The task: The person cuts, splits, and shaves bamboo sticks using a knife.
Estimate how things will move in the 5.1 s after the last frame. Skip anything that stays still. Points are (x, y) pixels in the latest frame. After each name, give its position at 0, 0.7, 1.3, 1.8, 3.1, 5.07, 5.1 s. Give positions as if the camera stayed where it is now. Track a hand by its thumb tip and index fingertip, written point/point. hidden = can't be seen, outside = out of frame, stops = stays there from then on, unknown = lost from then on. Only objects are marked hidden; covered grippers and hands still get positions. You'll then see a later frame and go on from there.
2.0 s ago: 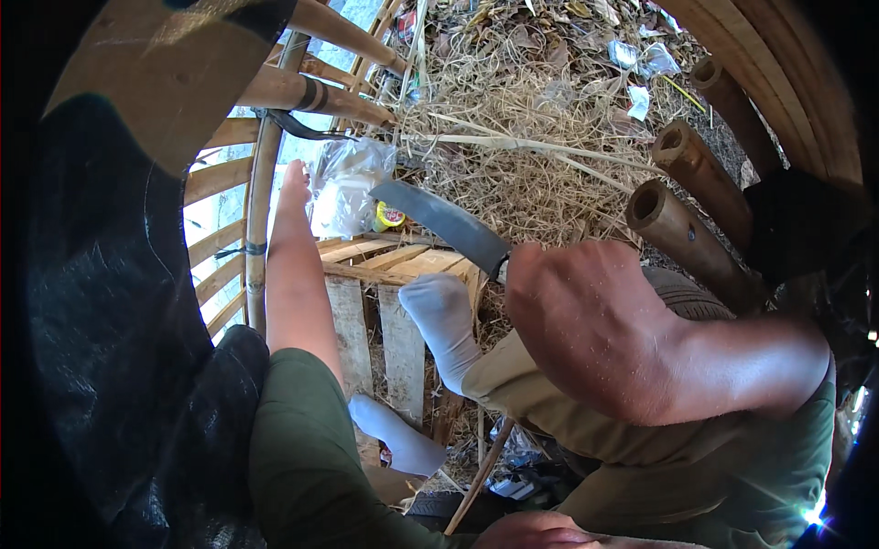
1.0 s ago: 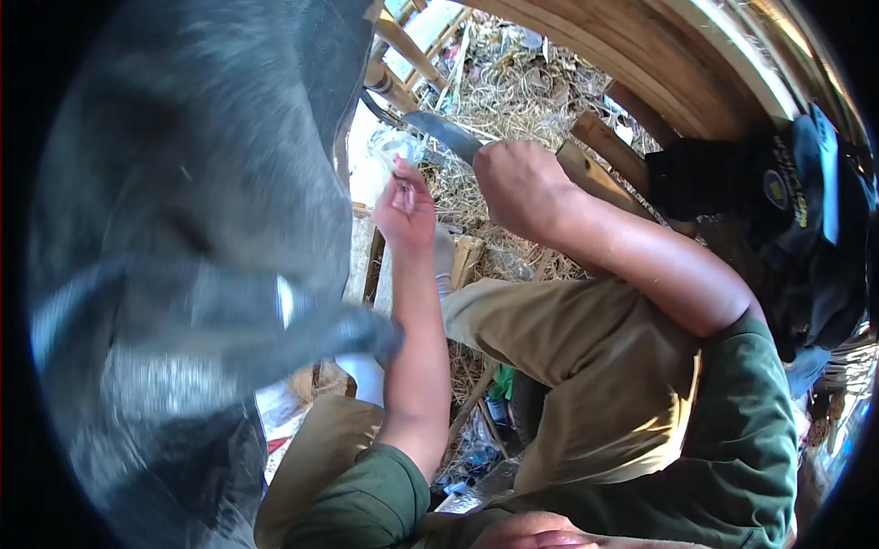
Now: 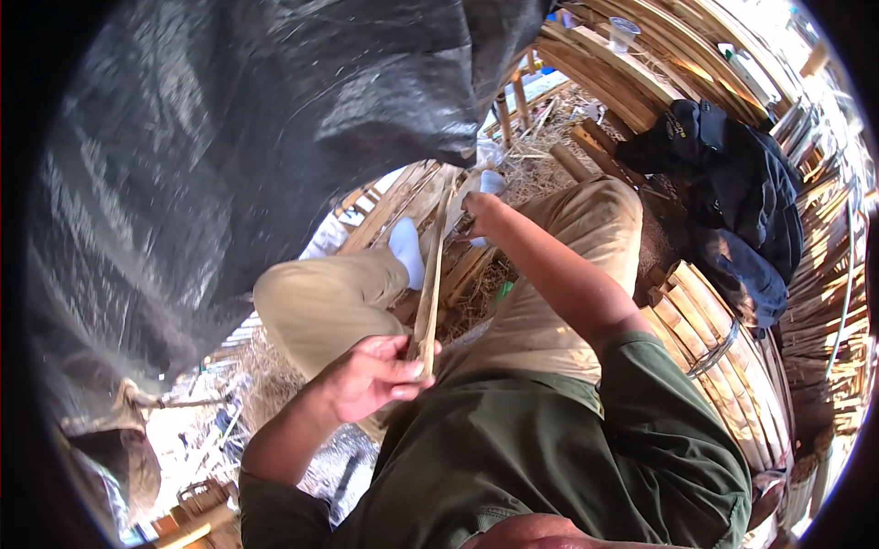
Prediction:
large knife with metal handle: (460, 203) (385, 297) (408, 287) (492, 210) (449, 294) (517, 206) (508, 204)
pale bamboo strip: (431, 281) (366, 331) (403, 264) (384, 300) (436, 294) (424, 273) (421, 276)
left hand: (418, 365)/(435, 349) (341, 321)/(333, 298) (424, 222)/(429, 237) (392, 277)/(396, 292) (434, 267)/(437, 282) (434, 228)/(445, 253) (432, 234)/(442, 259)
right hand: (452, 195)/(445, 199) (376, 291)/(371, 298) (383, 294)/(391, 300) (467, 239)/(468, 242) (426, 308)/(421, 311) (519, 226)/(530, 232) (513, 228)/(527, 230)

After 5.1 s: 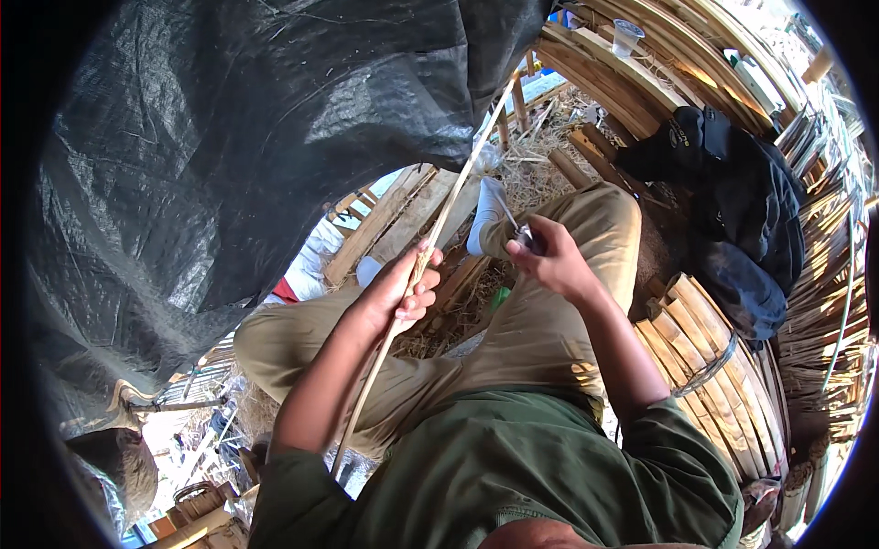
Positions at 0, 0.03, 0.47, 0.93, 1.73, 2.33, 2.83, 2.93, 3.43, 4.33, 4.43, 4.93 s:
large knife with metal handle: (508, 215) (499, 213) (393, 257) (404, 253) (469, 168) (459, 197) (456, 109) (453, 99) (389, 108) (275, 196) (278, 194) (243, 237)
pale bamboo strip: (412, 285) (409, 288) (398, 307) (392, 303) (379, 317) (374, 318) (364, 327) (349, 317) (233, 293) (239, 328) (239, 332) (285, 370)
left hand: (423, 239)/(433, 264) (420, 245)/(431, 270) (401, 287)/(411, 312) (395, 277)/(408, 304) (387, 289)/(397, 311) (379, 293)/(385, 311) (350, 273)/(377, 305) (342, 269)/(364, 301) (251, 269)/(267, 268) (257, 330)/(256, 325) (255, 338)/(254, 335) (289, 372)/(290, 369)
right hand: (511, 237)/(522, 242) (504, 239)/(519, 240) (450, 274)/(477, 262) (462, 240)/(487, 222) (475, 179)/(504, 178) (448, 209)/(476, 196) (486, 131)/(505, 168) (478, 128)/(493, 170) (410, 147)/(399, 190) (277, 207)/(284, 221) (283, 208)/(289, 224) (257, 243)/(258, 269)

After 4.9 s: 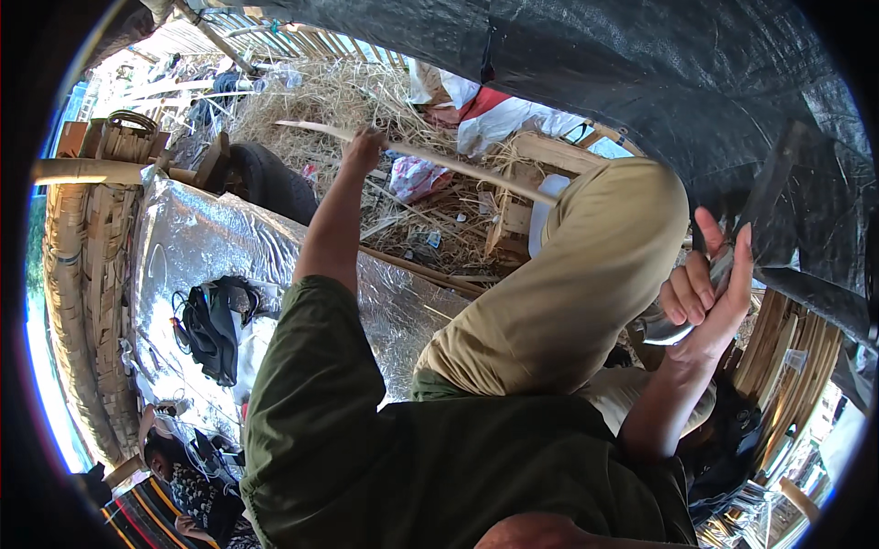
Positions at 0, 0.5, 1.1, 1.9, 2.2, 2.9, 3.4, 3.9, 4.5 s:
large knife with metal handle: (755, 213) (523, 211) (499, 131) (487, 152) (489, 155) (491, 153) (503, 162) (494, 152) hidden
pale bamboo strip: (398, 147) (406, 181) (406, 181) (406, 181) (406, 181) (406, 181) (406, 181) (429, 184) (423, 195)
short flat bamboo piece: (382, 225) (382, 225) (382, 225) (382, 225) (382, 225) (370, 213) (380, 192) (384, 168) (384, 168)
left hand: (384, 144)/(388, 143) (453, 220)/(448, 211) (500, 232)/(496, 234) (434, 241)/(413, 241) (401, 237)/(382, 226) (381, 251)/(367, 238) (386, 248)/(374, 240) (453, 225)/(442, 219) (456, 232)/(445, 230)
right hand: (752, 239)/(702, 208) (537, 250)/(535, 273) (549, 160)/(559, 150) (544, 156)/(545, 154) (551, 156)/(551, 151) (541, 158)/(533, 139) (553, 163)/(547, 146) (540, 157)/(537, 138) unknown

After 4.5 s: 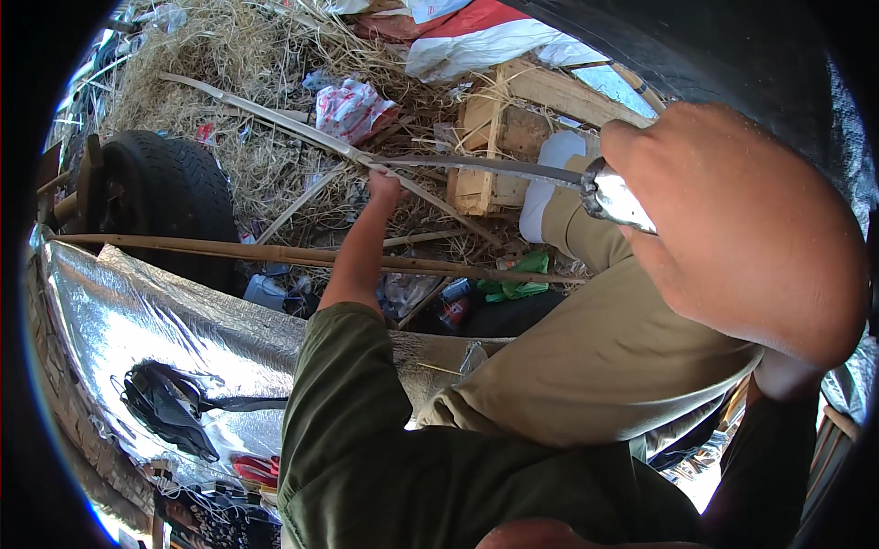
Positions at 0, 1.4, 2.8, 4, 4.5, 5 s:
large knife with metal handle: hidden (522, 173) (510, 132) (585, 169) (610, 206) (615, 204)
pale bamboo strip: (357, 155) (290, 182) (328, 139) stops
long brown tapered bamboo strip: (330, 258) (330, 258) (330, 258) (330, 258) (330, 258) (320, 220)
short flat bamboo piece: (299, 203) (299, 203) (279, 184) (323, 192) (313, 205) (336, 181)
left hand: (398, 174)/(383, 172) (327, 202)/(300, 181) (291, 171)/(286, 172) (301, 202)/(300, 198) (315, 254)/(315, 222) (315, 212)/(309, 203)

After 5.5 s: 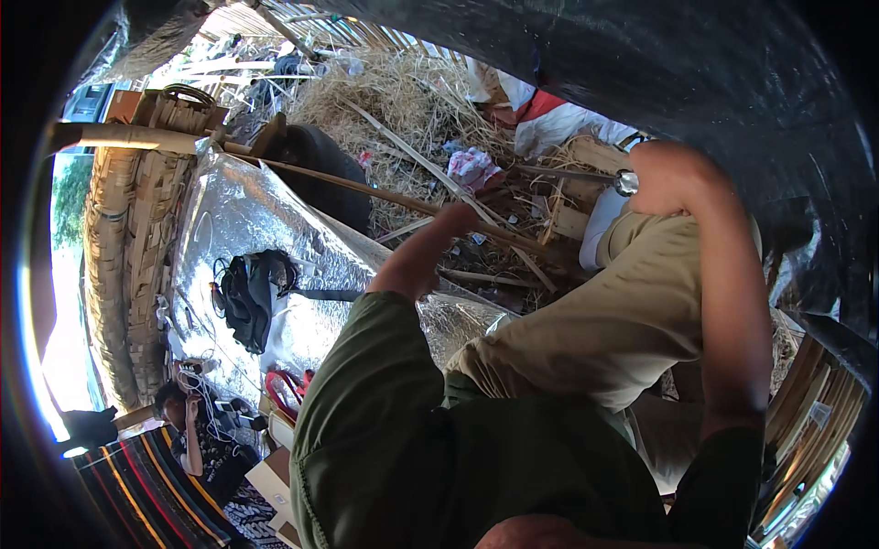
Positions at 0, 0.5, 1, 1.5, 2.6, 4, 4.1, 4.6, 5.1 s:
large knife with metal handle: (591, 177) (824, 340) (795, 496) (763, 507) (686, 265) (619, 204) (615, 199) (619, 206) (589, 200)
long brown tapered bamboo strip: (453, 217) (451, 214) (462, 251) (523, 217) (680, 206) (553, 212) (539, 206) (530, 195) (781, 484)
left hand: (460, 231)/(461, 225) (541, 221)/(545, 211) (602, 288)/(613, 275) (507, 209)/(511, 188) (493, 166)/(506, 144) (528, 212)/(522, 199) (527, 212)/(522, 199) (537, 208)/(533, 198) (552, 161)/(551, 150)
right hand: (647, 198)/(651, 186) (771, 433)/(789, 421) (736, 543)/(736, 541) outside (683, 303)/(687, 303) (624, 240)/(630, 240) (626, 243)/(631, 241) (627, 241)/(637, 242) (594, 238)/(607, 245)

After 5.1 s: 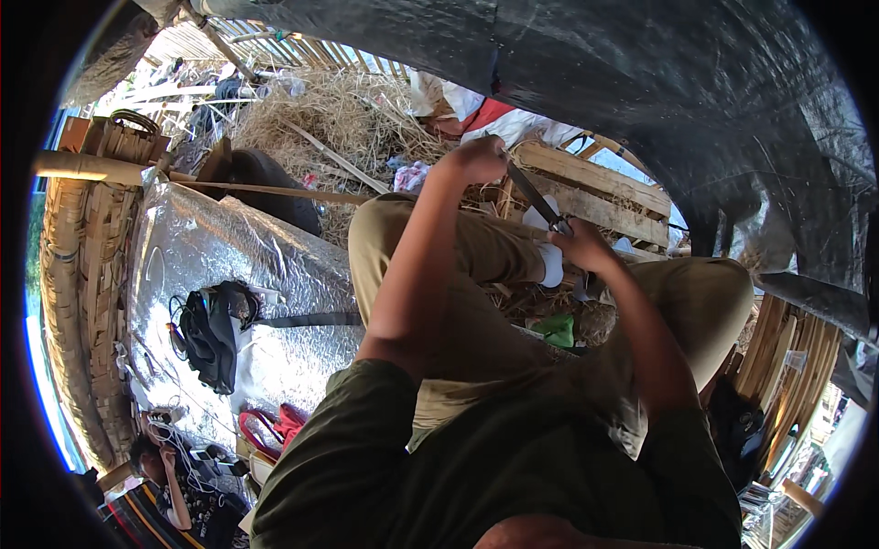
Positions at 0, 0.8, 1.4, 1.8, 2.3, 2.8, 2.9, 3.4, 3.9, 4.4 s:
large knife with metal handle: (538, 202) (576, 277) (607, 266) (684, 317) (734, 374) (726, 370) (724, 369) stops
black jacket: (739, 439) (739, 439) (739, 439) (739, 439) (739, 439) (739, 439) (739, 439) (747, 499) (749, 497) (741, 495)
left hand: (500, 168)/(497, 158) (588, 278)/(585, 289) (601, 289)/(586, 284) (674, 342)/(655, 333) (726, 390)/(709, 383) (717, 386)/(699, 383) (715, 385)/(697, 382) stops
right hand: (548, 237)/(560, 242) (595, 311)/(598, 312) (678, 394)/(674, 388) (707, 419)/(705, 416) (674, 451)/(682, 460) (714, 448)/(739, 466) (727, 444)/(751, 464) (750, 418)/(756, 439) (742, 433)/(752, 442) (735, 415)/(740, 411)

